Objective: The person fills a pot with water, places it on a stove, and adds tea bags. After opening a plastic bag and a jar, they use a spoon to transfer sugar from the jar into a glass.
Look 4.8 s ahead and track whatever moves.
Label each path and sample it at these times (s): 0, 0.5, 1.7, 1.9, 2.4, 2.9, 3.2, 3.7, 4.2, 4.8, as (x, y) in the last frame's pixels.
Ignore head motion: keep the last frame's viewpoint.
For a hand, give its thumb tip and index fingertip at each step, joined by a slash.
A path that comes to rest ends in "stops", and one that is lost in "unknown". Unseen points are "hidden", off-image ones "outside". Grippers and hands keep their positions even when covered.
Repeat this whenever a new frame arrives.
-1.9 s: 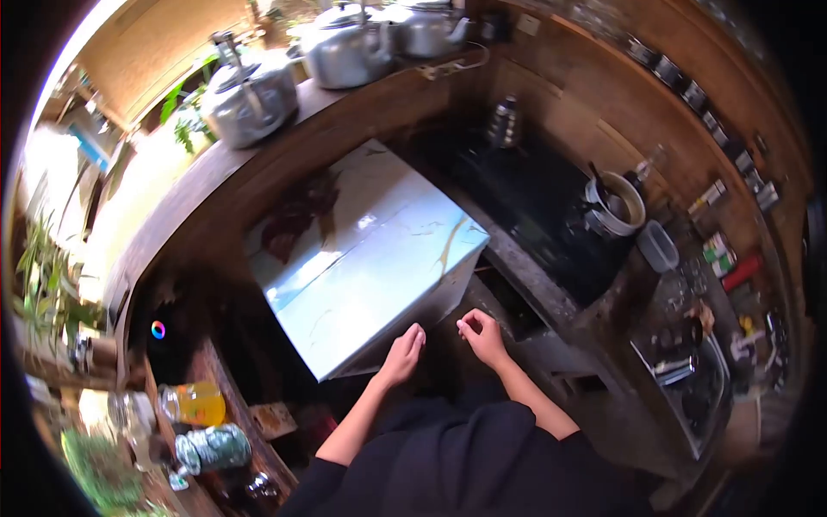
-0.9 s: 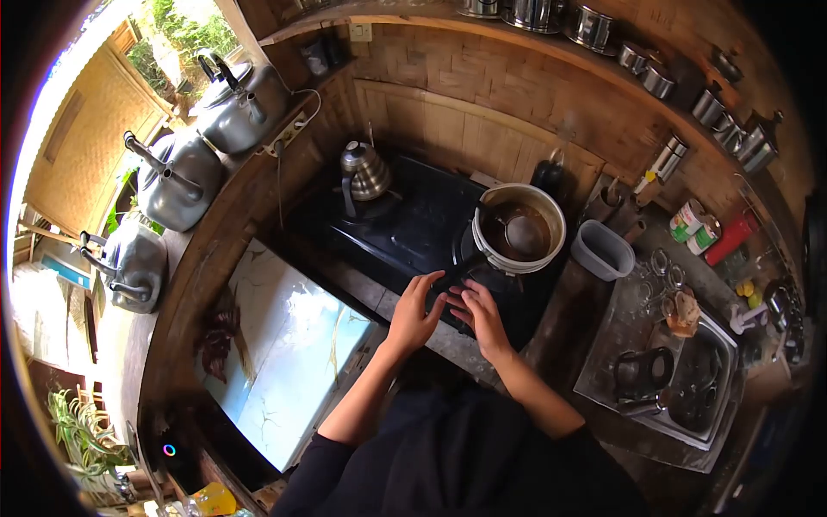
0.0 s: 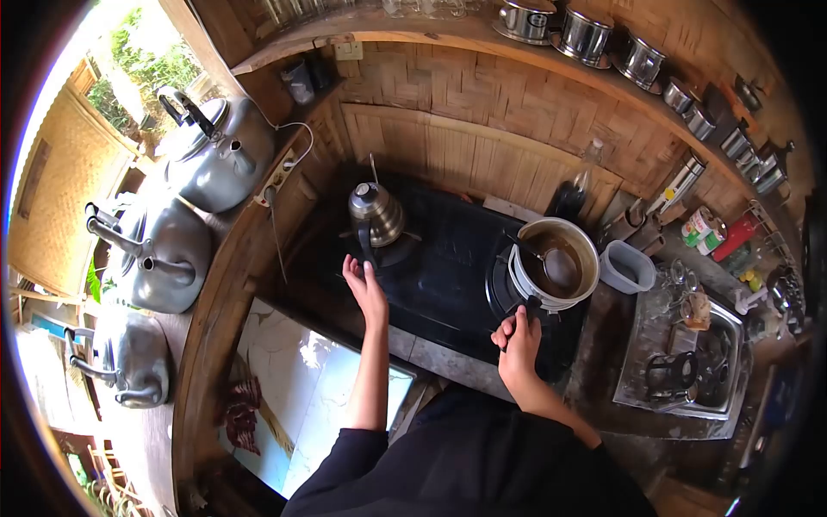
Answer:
steel gooseneck kettle: (376, 215) (375, 214) (285, 375) (289, 381) stops
white saucepan with strainer: (556, 260) (571, 222) (371, 210) stops
steel saucepan with tea bags: (532, 292) (532, 292) (532, 292) (532, 292) (532, 292) (532, 292) (532, 292) (532, 292) (550, 267) (507, 249)
left hand: (366, 262)/(350, 254) (359, 225)/(369, 234) (263, 410)/(276, 416) (270, 413)/(283, 420) (276, 416)/(288, 421) (278, 405)/(270, 407) (345, 345)/(333, 340) (490, 307)/(486, 305) (488, 315)/(484, 317) (511, 331)/(518, 326)
right hand: (522, 305)/(521, 317) (517, 301)/(521, 308) (375, 272)/(382, 271) (376, 271)/(384, 269) (377, 272)/(386, 271) (395, 272)/(401, 268) (439, 286)/(444, 275) (565, 331)/(579, 324) (549, 342)/(551, 342) (520, 340)/(518, 344)

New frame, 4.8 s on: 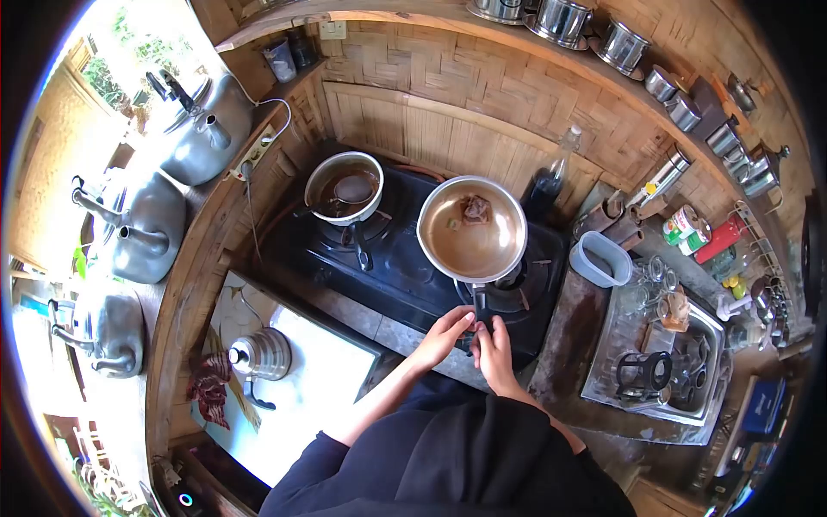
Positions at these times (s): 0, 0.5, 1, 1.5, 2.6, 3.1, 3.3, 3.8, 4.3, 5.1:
steel saucepan with tea bags: (472, 230) (455, 244) (515, 262) (620, 357) (719, 388) (725, 362) (725, 363) (731, 358) (727, 364) (723, 365)
white plastic faucet: (733, 306) (733, 306) (733, 306) (733, 306) (733, 306) (733, 306) (738, 312) (755, 327) stops
left hand: (470, 313)/(478, 308) (459, 325)/(466, 326) (481, 340)/(485, 347) (565, 416)/(559, 418) (698, 433)/(696, 430) (712, 413)/(709, 410) (715, 415)/(712, 413) (723, 410)/(722, 408) (721, 410)/(719, 411) (716, 411)/(714, 411)
right hand: (479, 323)/(478, 327) (460, 359)/(459, 350) (510, 355)/(509, 353) (571, 419)/(568, 415) (707, 444)/(709, 441) (740, 361)/(744, 353) (738, 328)/(746, 315) (724, 353)/(734, 338) stops

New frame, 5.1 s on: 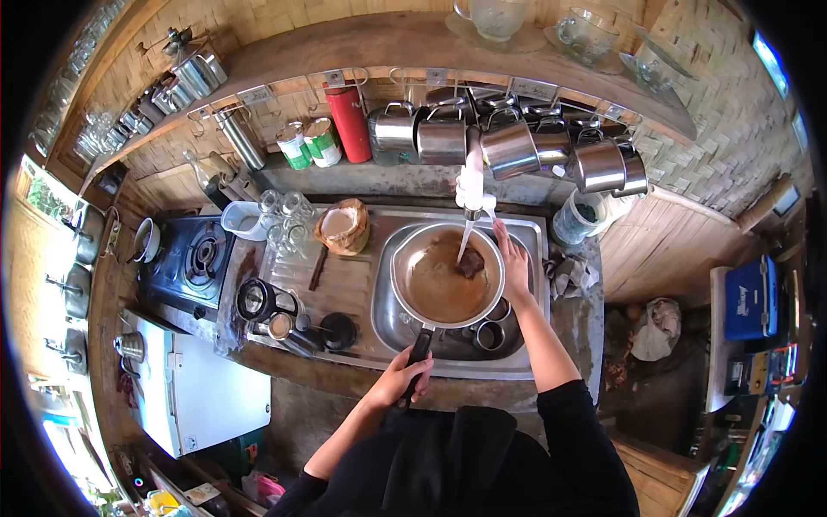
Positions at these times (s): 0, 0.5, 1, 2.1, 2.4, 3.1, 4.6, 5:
steel saucepan with tea bags: (447, 275) (432, 276) (437, 277) (436, 262) (435, 270) (434, 267) (442, 269) (444, 276)
right hand: (493, 258)/(500, 223) (499, 261)/(499, 223) (500, 260)/(498, 224) (485, 257)/(495, 227) (499, 233)/(499, 224) (499, 220)/(498, 216) (500, 231)/(499, 224) (500, 232)/(499, 225)

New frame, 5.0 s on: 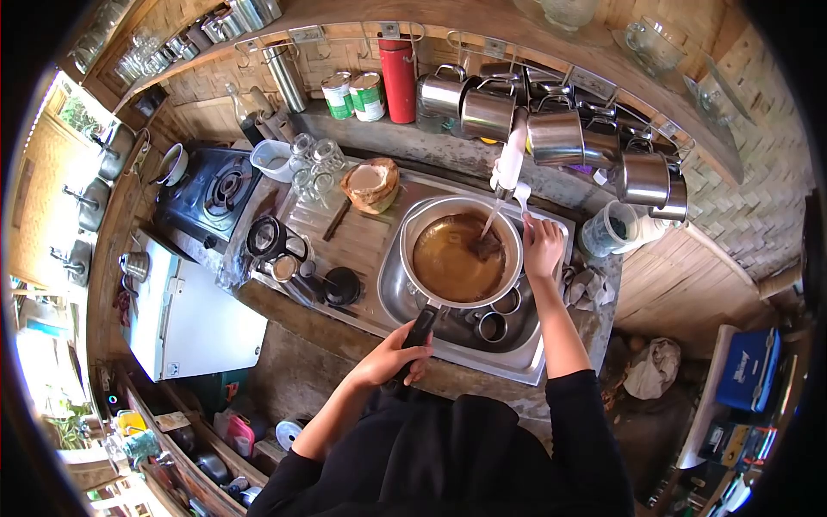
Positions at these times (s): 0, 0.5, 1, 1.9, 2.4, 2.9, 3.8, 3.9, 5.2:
steel saucepan with tea bags: (461, 252) (471, 246) (480, 243) (454, 256) (439, 255) (439, 254) (439, 250) (439, 248) (440, 240)
left hand: (432, 348)/(430, 342) (441, 349)/(434, 341) (447, 347)/(441, 337) (428, 350)/(422, 340) (400, 345)/(395, 336) (392, 336)/(389, 327) (389, 327)/(386, 318) (388, 325)/(385, 316) (395, 320)/(390, 309)
right hand: (528, 224)/(528, 217) (527, 221)/(530, 217) (525, 219)/(532, 219) (528, 237)/(527, 217) (509, 319)/(525, 302) (488, 349)/(499, 337) (474, 353)/(483, 343) stops

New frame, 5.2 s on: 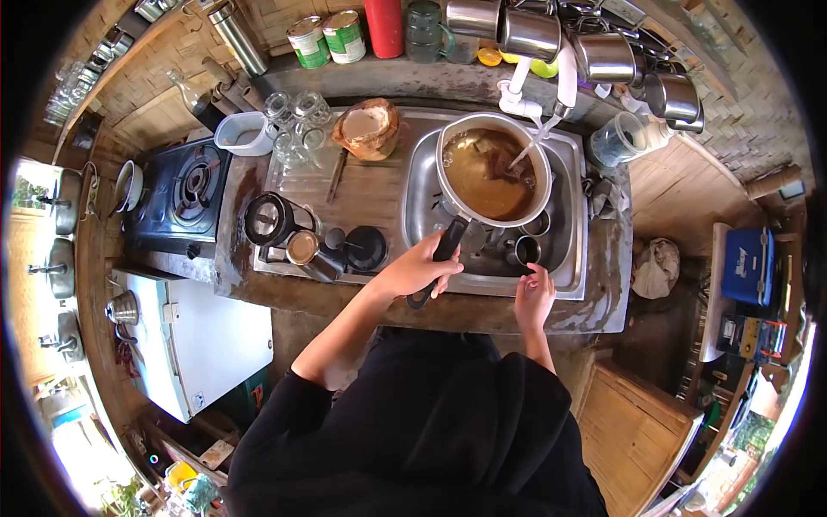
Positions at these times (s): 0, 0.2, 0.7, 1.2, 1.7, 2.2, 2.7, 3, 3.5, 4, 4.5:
steel saucepan with tea bags: (492, 169) (494, 171) (505, 173) (507, 166) (501, 160) (513, 161) (519, 181) (528, 182) (554, 183) (521, 211) (342, 317)
white plastic faucet: (552, 88) (552, 88) (552, 88) (552, 88) (552, 88) (554, 85) (547, 83) (548, 81) (548, 81) (534, 82) (536, 84)
left hand: (463, 268)/(453, 257) (464, 270)/(454, 259) (472, 271)/(463, 262) (479, 271)/(470, 259) (487, 271)/(477, 259) (506, 274)/(495, 262) (518, 297)/(507, 287) (530, 298)/(518, 287) (545, 305)/(535, 292) (520, 335)/(510, 320) (390, 431)/(377, 416)
right hand: (524, 279)/(529, 266) (526, 278)/(530, 266) (535, 265)/(539, 253) (559, 144)/(550, 139) (544, 134)/(547, 129) (554, 108)/(557, 107) (548, 88)/(552, 95) (552, 118)/(554, 120) (552, 137)/(555, 129) (552, 96)/(558, 93) (465, 267)/(473, 252)

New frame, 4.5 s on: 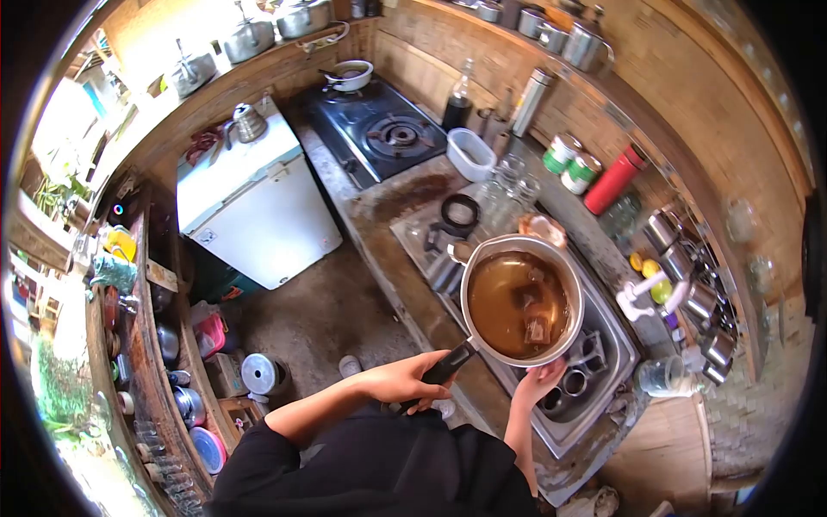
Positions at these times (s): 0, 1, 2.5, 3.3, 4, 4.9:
white saucepan with strainer: (350, 75) (350, 75) (350, 75) (350, 75) (356, 76) (397, 104)
steel saucepan with tea bags: (521, 300) (277, 154) (390, 97) (332, 68) (300, 70) (320, 71)
left hand: (453, 396)/(450, 380) (251, 216)/(250, 212) (351, 123)/(352, 121) (289, 91)/(292, 91) (268, 95)/(268, 97) (292, 98)/(294, 98)
right hand: (539, 359)/(551, 355) (338, 202)/(347, 198) (360, 127)/(358, 133) (342, 99)/(341, 102) (340, 83)/(338, 88) (363, 118)/(362, 121)

